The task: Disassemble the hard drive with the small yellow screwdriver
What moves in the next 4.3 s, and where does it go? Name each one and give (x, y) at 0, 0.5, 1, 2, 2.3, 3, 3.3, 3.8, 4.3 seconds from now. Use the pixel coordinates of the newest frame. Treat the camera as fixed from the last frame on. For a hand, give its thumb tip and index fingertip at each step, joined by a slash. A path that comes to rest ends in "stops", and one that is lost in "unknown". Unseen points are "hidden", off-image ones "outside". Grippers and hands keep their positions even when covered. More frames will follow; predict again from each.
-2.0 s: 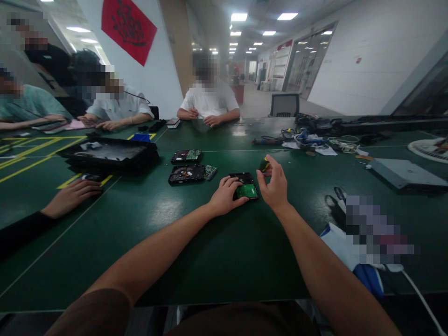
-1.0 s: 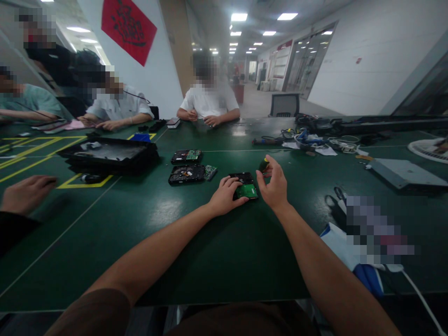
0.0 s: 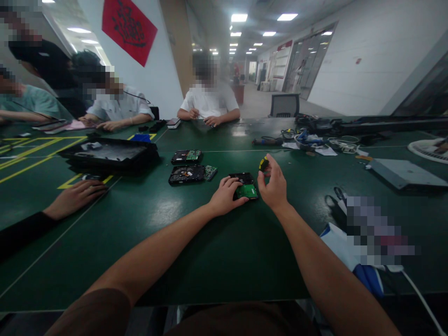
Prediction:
small yellow and black screwdriver: (263, 166) (265, 165) (264, 165) (262, 167) (262, 166) (265, 163) (270, 164) stops
right hand: (261, 172)/(268, 153) (262, 171)/(269, 154) (261, 172)/(269, 154) (259, 172)/(266, 155) (261, 171)/(264, 154) (263, 169)/(266, 152) (267, 169)/(274, 151) stops

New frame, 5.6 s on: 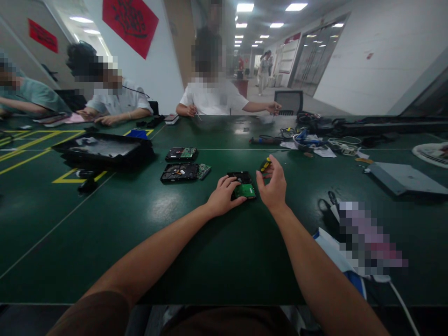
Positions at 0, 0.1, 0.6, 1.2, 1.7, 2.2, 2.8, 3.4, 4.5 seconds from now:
small yellow and black screwdriver: (265, 167) (264, 167) (262, 167) (266, 168) (272, 185) (271, 208) (274, 215) (265, 205) (275, 217)
left hand: (244, 199)/(242, 184) (244, 199)/(241, 184) (245, 199)/(241, 184) (245, 199)/(241, 184) (245, 198)/(241, 183) (245, 199)/(241, 183) (245, 199)/(241, 183) (242, 208)/(239, 183) (235, 174)/(234, 171)
right hand: (260, 173)/(270, 155) (259, 173)/(270, 154) (259, 174)/(268, 155) (260, 173)/(272, 155) (265, 174)/(270, 172) (263, 180)/(255, 177) (258, 183)/(253, 182) (260, 178)/(257, 172) (264, 187)/(262, 189)

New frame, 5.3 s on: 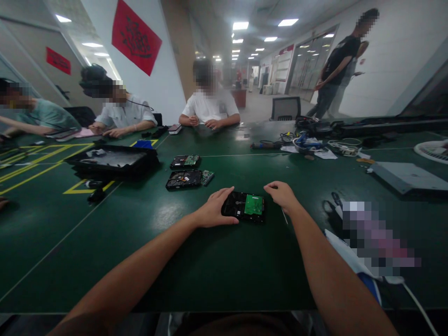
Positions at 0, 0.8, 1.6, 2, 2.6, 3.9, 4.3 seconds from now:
small yellow and black screwdriver: (284, 215) (288, 218) (277, 195) (274, 176) (262, 173) (239, 218) (239, 216)
black hard drive: (244, 206) (245, 208) (241, 208) (251, 213) stops
green circuit board: (254, 204) (255, 205) (248, 197) (250, 199) stops
left hand: (237, 221)/(235, 186) (239, 222)/(235, 190) (243, 229)/(230, 199) (244, 230)/(241, 207) (257, 201)/(252, 188) (247, 231)/(236, 216) (246, 229)/(237, 215)
right hand: (266, 186)/(265, 188) (258, 195)/(258, 196) (275, 179)/(277, 171) (266, 174)/(272, 162) (256, 169)/(257, 164) (244, 200)/(244, 191) (246, 201)/(246, 190)

